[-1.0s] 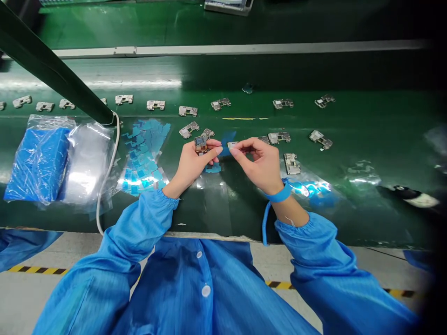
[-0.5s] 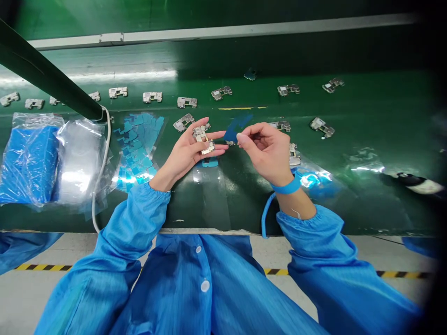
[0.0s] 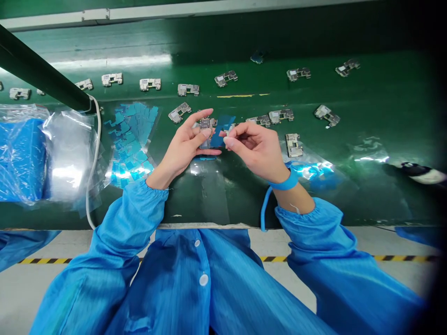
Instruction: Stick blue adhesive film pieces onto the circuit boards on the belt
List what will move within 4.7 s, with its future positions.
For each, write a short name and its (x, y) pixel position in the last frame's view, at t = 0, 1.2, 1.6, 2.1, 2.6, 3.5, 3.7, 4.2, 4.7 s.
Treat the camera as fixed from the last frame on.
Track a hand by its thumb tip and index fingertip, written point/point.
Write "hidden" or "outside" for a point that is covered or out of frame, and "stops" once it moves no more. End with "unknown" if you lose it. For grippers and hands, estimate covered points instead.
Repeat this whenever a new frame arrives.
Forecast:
metal-shielded circuit board: (207, 132) (216, 136) stops
left hand: (216, 129)/(213, 117) (211, 119)/(222, 117) (214, 119)/(224, 119) (213, 121)/(225, 123) (215, 122)/(226, 123) (217, 128)/(225, 122) stops

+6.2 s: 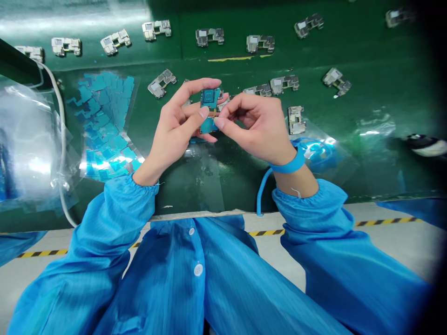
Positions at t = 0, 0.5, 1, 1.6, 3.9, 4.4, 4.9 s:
metal-shielded circuit board: (210, 110) (218, 93) (218, 93) outside hidden outside outside
blue adhesive film piece: (210, 110) (218, 93) (218, 93) outside hidden outside outside
metal-shielded circuit board: (209, 37) (209, 37) (209, 37) hidden hidden (180, 117) (190, 116)
blue adhesive film piece: hidden hidden hidden (194, 131) hidden (214, 100) (226, 97)
left hand: (213, 113)/(217, 81) (212, 122)/(209, 72) (214, 107)/(207, 76) (189, 83)/(186, 71) (204, 104)/(195, 94) (221, 108)/(210, 116) (199, 99)/(196, 107)
right hand: (208, 125)/(221, 125) (229, 102)/(228, 115) (207, 127)/(219, 131) (226, 32)/(235, 51) unknown

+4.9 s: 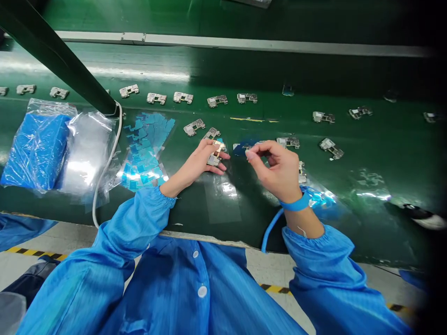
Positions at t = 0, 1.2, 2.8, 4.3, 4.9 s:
metal-shielded circuit board: (216, 154) (228, 160) (230, 161) (250, 152) (243, 159)
blue adhesive film piece: (244, 148) (229, 161) (230, 162) (251, 152) (243, 159)
left hand: (224, 144)/(220, 148) (231, 145)/(238, 146) (232, 141)/(240, 145) (239, 163)/(232, 134) (240, 153)/(231, 149)
right hand: (245, 154)/(247, 157) (231, 167)/(236, 169) (228, 168)/(237, 168) (250, 156)/(241, 162) (230, 166)/(235, 174)

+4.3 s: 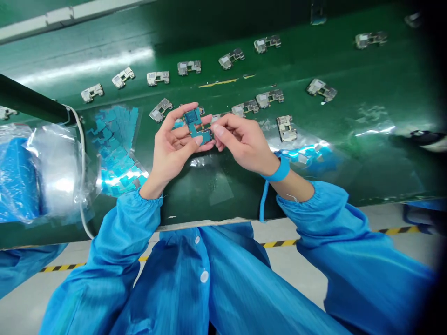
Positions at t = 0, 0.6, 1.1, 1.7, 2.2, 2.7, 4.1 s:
metal-shielded circuit board: (198, 126) (196, 137) (212, 21) (248, 9) stops
blue adhesive film piece: (198, 126) (196, 137) (212, 21) (248, 9) stops
metal-shielded circuit board: (189, 67) (189, 67) (189, 67) (158, 107) (145, 130) (151, 134) hidden
blue adhesive film piece: (179, 123) (179, 123) (179, 123) (179, 123) (179, 123) hidden (212, 112)
left hand: (206, 140)/(195, 108) (205, 129)/(200, 126) (182, 115)/(180, 106) (162, 107)/(150, 83) (144, 118)/(148, 112) (168, 117)/(161, 111) unknown
right hand: (214, 128)/(213, 138) (201, 146)/(211, 152) (200, 60)/(204, 53) (160, 119)/(162, 102) (199, 156)/(195, 137) (192, 134)/(190, 132) (228, 109)/(220, 95)

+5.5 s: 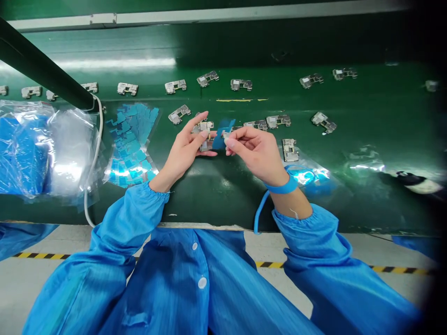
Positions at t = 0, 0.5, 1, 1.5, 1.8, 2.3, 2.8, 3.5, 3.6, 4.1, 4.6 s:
metal-shielded circuit board: (205, 136) (213, 141) stops
blue adhesive film piece: (223, 134) (216, 141) stops
left hand: (213, 128)/(211, 117) (218, 135)/(216, 124) (217, 134)/(220, 126) (213, 130)/(222, 128) stops
right hand: (223, 142)/(228, 145) (217, 149)/(222, 152) stops

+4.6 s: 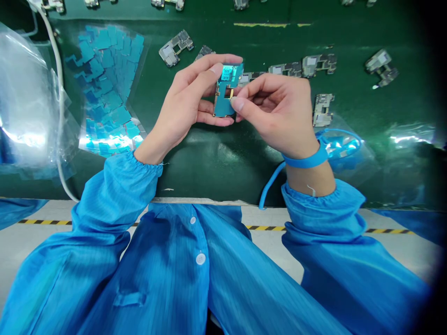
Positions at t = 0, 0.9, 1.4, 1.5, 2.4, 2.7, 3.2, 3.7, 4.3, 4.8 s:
left hand: (234, 68)/(244, 65) (232, 51)/(244, 64) (229, 52)/(243, 64) (230, 51)/(243, 63) (225, 50)/(242, 62) (227, 51)/(243, 61) (228, 56)/(243, 64) (231, 52)/(242, 65) stops

